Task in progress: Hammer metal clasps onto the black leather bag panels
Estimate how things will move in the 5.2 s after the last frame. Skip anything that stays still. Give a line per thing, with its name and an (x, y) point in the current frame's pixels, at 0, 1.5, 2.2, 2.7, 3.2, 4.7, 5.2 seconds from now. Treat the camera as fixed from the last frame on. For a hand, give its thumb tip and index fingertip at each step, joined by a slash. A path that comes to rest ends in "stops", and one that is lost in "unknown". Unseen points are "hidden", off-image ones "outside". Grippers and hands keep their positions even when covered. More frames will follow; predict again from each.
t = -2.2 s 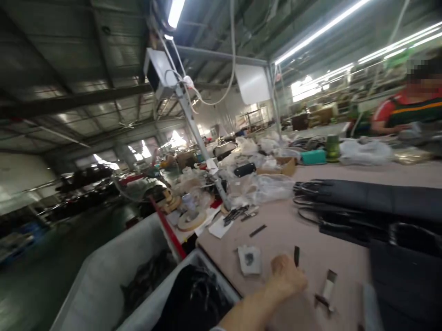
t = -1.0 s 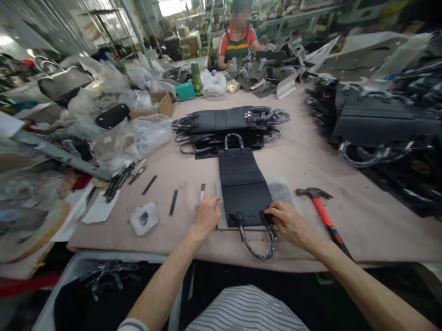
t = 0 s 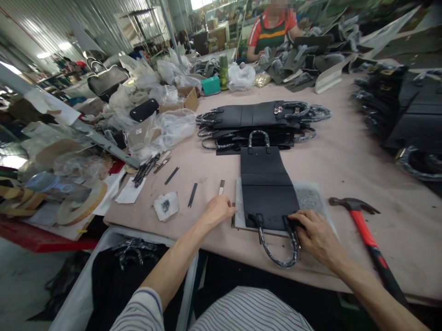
red and black claw hammer: (373, 248) (373, 248) (373, 248) (373, 248) (379, 256) (377, 242) (383, 248)
thin metal rod punch: (233, 215) (265, 198) (271, 206) (277, 212) (276, 211) (277, 215) (270, 203)
left hand: (232, 207)/(228, 207) (272, 204)/(264, 198) (273, 210)/(273, 209) (275, 214)/(281, 216) (275, 215)/(282, 218) (277, 216)/(283, 220) (273, 204)/(271, 207)
right hand: (300, 226)/(289, 219) (301, 226)/(290, 218) (302, 227)/(291, 218) (326, 230)/(318, 215) (360, 239)/(363, 241) (368, 232)/(369, 250) (288, 230)/(286, 213)

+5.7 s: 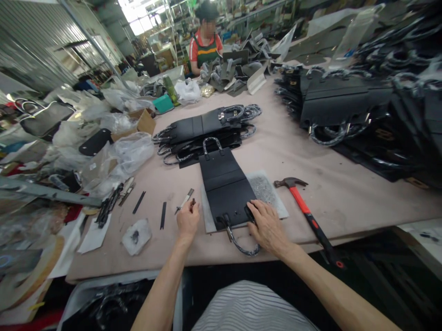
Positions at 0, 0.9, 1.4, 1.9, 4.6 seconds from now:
black leather bag panel: (226, 184) hidden hidden (349, 79) (299, 104)
black leather bag panel: (201, 123) (201, 123) (201, 123) hidden (216, 168)
thin metal rod punch: (192, 205) hidden hidden hidden (184, 210)

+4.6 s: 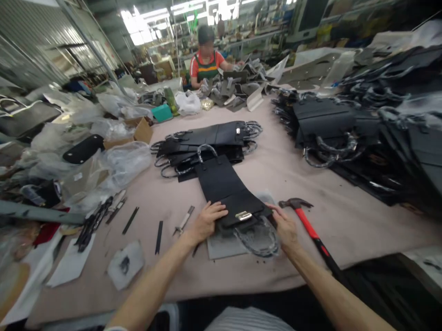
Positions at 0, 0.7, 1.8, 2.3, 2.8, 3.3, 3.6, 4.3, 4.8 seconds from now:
black leather bag panel: (227, 191) (229, 205) (224, 203) stops
left hand: (213, 218)/(228, 213) (210, 235)/(225, 224) (226, 245)/(228, 240) (221, 247)/(224, 234) (189, 233)/(192, 229) (220, 249)/(222, 248) (225, 256)/(229, 250) (225, 258)/(229, 251) (188, 232)/(188, 230)
right hand: (273, 211)/(264, 206) (255, 256)/(248, 245) (246, 242)/(243, 231) (238, 235)/(237, 233) (239, 237)/(237, 233) (236, 232)/(236, 231) stops

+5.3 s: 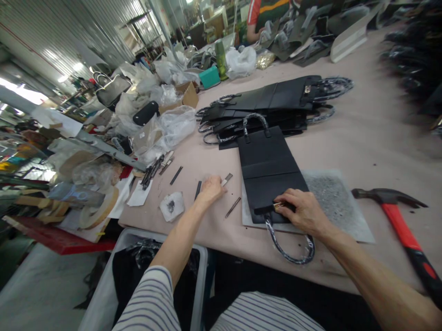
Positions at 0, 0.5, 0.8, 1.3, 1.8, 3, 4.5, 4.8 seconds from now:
red and black claw hammer: (407, 242) (407, 242) (407, 242) (407, 242) (407, 242) (407, 242) (440, 229) (373, 231)
silver two-pronged punch: (224, 182) (223, 177) (244, 202) (251, 206) (256, 205) (255, 202) (260, 206) (259, 208)
left hand: (224, 190)/(221, 185) (231, 179)/(226, 179) (251, 207)/(248, 204) (254, 210)/(251, 208) (260, 210)/(258, 208) (257, 209)/(261, 211) (261, 213)/(265, 210) (260, 213)/(264, 211)
right hand: (277, 205)/(275, 204) (276, 205)/(275, 204) (277, 205)/(275, 203) (278, 205)/(276, 203) (278, 205)/(276, 203) (281, 206)/(279, 204) (409, 210)/(399, 221) (332, 229)/(351, 243)

